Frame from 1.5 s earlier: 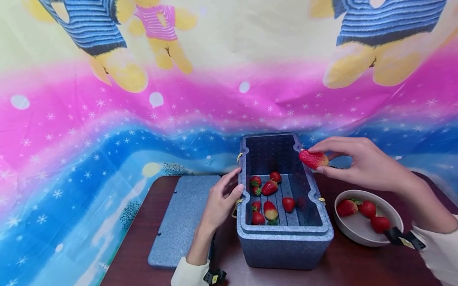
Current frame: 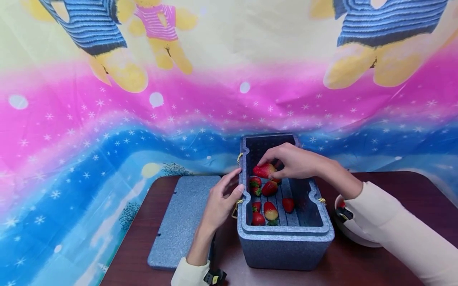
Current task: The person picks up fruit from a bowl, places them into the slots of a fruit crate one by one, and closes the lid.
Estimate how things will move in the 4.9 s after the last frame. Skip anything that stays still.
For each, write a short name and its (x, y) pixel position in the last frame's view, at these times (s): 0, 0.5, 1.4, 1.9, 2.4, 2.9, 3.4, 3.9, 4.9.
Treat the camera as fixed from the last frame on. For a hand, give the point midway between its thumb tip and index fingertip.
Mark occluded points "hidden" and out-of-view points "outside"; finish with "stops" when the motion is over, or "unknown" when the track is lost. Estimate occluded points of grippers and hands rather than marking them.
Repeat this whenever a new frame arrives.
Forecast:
large red strawberry with yellow top: (264, 171) (260, 178) (261, 196) stops
long red strawberry with green leaves: (341, 204) (341, 204) (341, 204) (341, 204) (341, 204) (341, 204) (348, 208) (349, 212) (362, 189)
right hand: (266, 172) (263, 178) (269, 170) (303, 165) (334, 175) (353, 191) (352, 207) (347, 216) (364, 192)

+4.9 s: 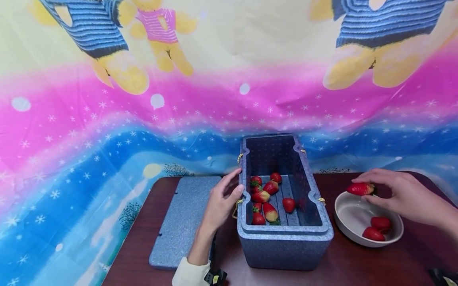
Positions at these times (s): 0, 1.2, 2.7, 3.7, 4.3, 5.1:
long red strawberry with green leaves: (361, 189) (315, 157) (272, 174) (277, 199) stops
right hand: (363, 192) (318, 161) (274, 178) (296, 162) (342, 189) (370, 229)

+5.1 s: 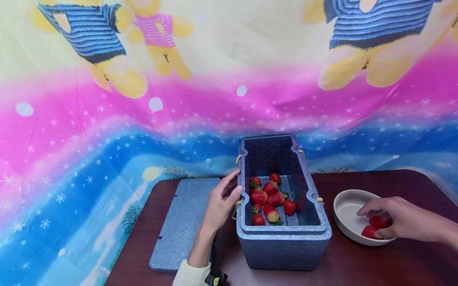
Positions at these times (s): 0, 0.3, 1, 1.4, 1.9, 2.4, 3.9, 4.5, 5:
red strawberry: (371, 232) (363, 226) (358, 204) (356, 189) (335, 168) (302, 156) (260, 161) (262, 181) (262, 181)
right hand: (369, 227) (359, 230) (360, 208) (357, 192) (336, 174) (304, 160) (260, 163) (261, 166) (265, 159)

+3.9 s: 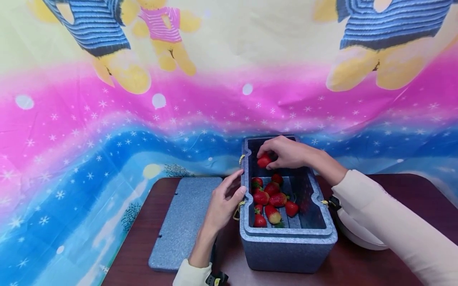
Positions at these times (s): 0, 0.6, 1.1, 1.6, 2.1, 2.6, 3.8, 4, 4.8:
red strawberry: (265, 161) (267, 182) stops
small round red strawberry: (382, 222) (382, 222) (382, 222) (382, 222) (382, 222) (382, 222) (370, 218) (361, 223) (364, 206)
right hand: (264, 164) (264, 166) (270, 160) (298, 157) (331, 167) (351, 190) (367, 222) (357, 227) (364, 210)

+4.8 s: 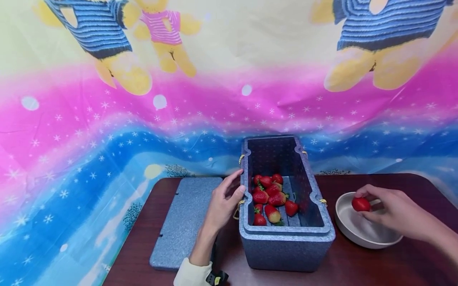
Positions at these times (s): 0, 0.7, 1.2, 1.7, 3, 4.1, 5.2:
small round red strawberry: (361, 204) (364, 185) (349, 166) (332, 155) (277, 147) (268, 159) (268, 177)
right hand: (362, 209) (365, 190) (350, 171) (333, 162) (277, 151) (268, 162) (269, 156)

